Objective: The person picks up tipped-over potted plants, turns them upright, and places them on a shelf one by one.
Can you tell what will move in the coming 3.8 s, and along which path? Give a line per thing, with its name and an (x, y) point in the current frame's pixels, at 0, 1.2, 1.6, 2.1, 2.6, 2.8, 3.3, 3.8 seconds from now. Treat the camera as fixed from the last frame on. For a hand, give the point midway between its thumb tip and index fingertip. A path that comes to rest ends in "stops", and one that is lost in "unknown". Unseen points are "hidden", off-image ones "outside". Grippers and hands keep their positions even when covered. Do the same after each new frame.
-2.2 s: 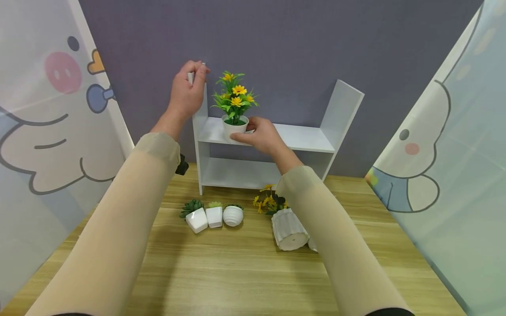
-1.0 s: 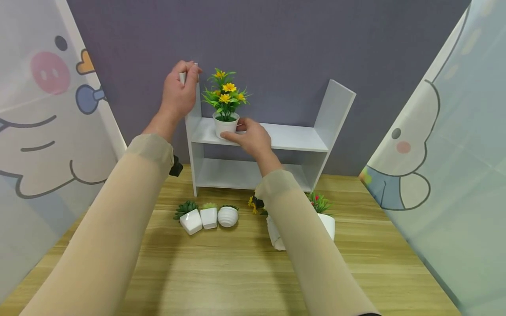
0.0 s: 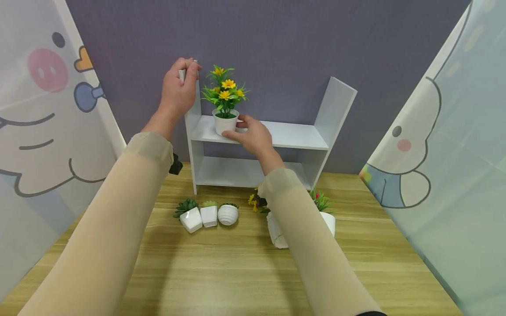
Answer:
right hand: (228, 123) (269, 155) (293, 180) (320, 199) (339, 213) (343, 224) (339, 233) (331, 232)

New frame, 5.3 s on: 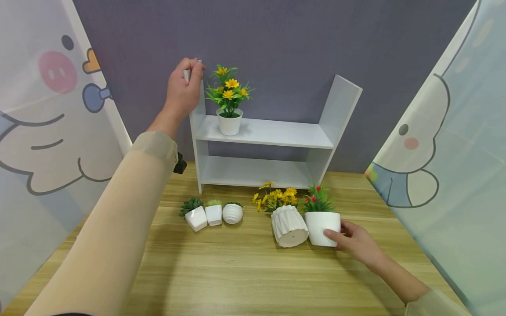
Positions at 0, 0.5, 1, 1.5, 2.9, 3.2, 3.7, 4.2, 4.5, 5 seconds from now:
round white pot with pink-red flowers: (322, 218) (327, 214) (328, 212) (327, 213) (324, 208) (324, 208) (324, 208) (326, 198) (324, 191) (318, 177)
right hand: (331, 231) (336, 228) (336, 228) (335, 228) (329, 224) (327, 223) (327, 221) (328, 211) (327, 205) (319, 191)

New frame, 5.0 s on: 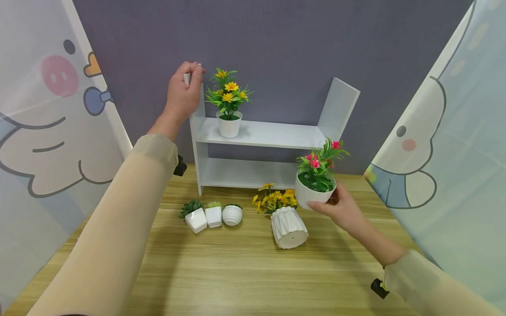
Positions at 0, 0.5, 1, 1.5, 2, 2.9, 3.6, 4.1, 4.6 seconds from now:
round white pot with pink-red flowers: (316, 178) (306, 160) (293, 145) (284, 131) (279, 118) (273, 115) (270, 111) stops
right hand: (318, 192) (308, 174) (294, 161) (284, 146) (280, 135) (273, 131) (271, 129) stops

